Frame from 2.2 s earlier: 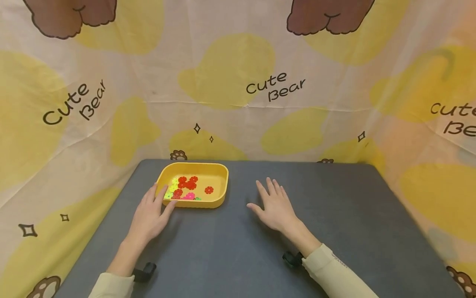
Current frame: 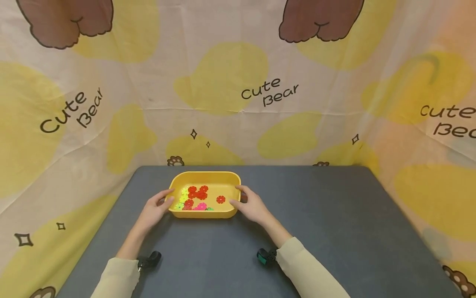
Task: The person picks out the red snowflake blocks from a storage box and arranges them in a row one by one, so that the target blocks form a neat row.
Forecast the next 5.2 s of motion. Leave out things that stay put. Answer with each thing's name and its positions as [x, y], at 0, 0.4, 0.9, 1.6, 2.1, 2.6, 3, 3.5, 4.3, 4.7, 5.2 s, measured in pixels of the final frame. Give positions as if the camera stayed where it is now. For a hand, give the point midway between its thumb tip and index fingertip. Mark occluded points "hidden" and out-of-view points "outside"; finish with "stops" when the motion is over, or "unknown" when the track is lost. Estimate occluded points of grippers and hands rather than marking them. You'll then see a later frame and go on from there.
yellow plastic storage box: [205, 195] [214, 199] [223, 205] [227, 211] stops
red snowflake block: [221, 199] [221, 199] [221, 199] [221, 199] [221, 199] [221, 199] [226, 205] [231, 210] [231, 211] [232, 207] [232, 206]
left hand: [171, 195] [180, 199] [188, 206] [192, 212] [193, 208] stops
right hand: [230, 193] [240, 198] [251, 206] [261, 208] [252, 202] [233, 207] [231, 213] [230, 216] [229, 218] [227, 215] [228, 212]

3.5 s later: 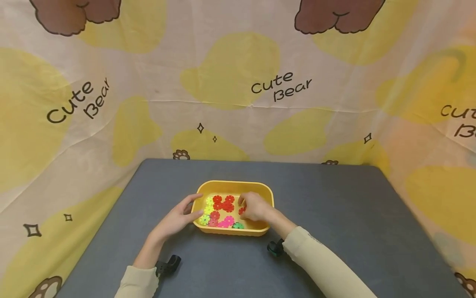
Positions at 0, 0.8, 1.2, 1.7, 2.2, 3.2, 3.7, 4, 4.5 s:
red snowflake block: [242, 210] [241, 210] [241, 206] [241, 205] [262, 190] [283, 188] stops
right hand: [236, 213] [236, 215] [234, 212] [234, 209] [255, 193] [276, 191] [280, 191] [279, 189] [266, 189]

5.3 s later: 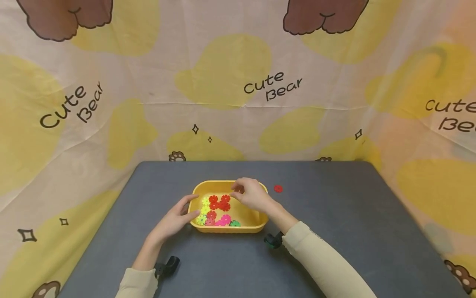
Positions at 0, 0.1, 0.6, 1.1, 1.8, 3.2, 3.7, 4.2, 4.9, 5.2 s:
red snowflake block: [222, 205] [222, 205] [222, 205] [222, 204] [222, 203] [258, 186] [282, 179] [288, 186] stops
right hand: [228, 194] [224, 195] [216, 199] [216, 204] [217, 206] [253, 189] [276, 181] [283, 186] [282, 182] [271, 179]

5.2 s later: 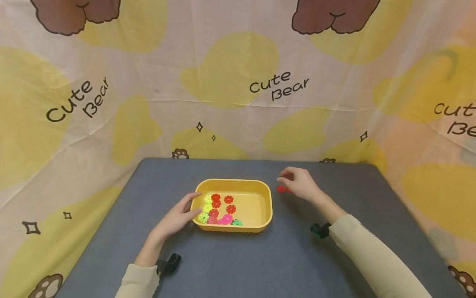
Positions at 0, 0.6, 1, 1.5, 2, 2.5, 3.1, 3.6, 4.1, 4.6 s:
red snowflake block: [231, 209] [231, 209] [231, 209] [231, 209] [230, 209] [231, 208] [232, 203] [231, 201] [243, 194] [267, 184]
right hand: [275, 179] [246, 185] [235, 196] [227, 207] [226, 210] [225, 211] [226, 208] [225, 205] [238, 197] [263, 187]

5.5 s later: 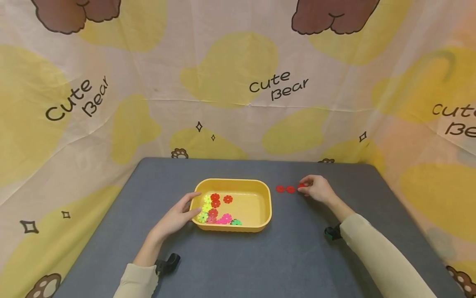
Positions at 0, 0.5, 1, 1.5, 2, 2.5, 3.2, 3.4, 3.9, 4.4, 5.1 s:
right hand: [296, 187] [295, 188] [291, 181] [272, 180] [252, 187] [231, 196] [224, 197] [222, 197] [221, 202] stops

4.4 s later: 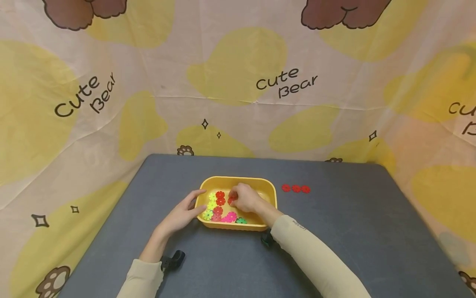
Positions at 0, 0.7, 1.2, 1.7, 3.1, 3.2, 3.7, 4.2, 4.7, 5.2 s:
red snowflake block: [233, 198] [235, 199] [246, 193] [266, 190] [319, 185] [318, 188] [315, 188] stops
right hand: [226, 203] [228, 203] [241, 196] [261, 192] [313, 187] [312, 188] [310, 189] [308, 179] [287, 176] [258, 183]

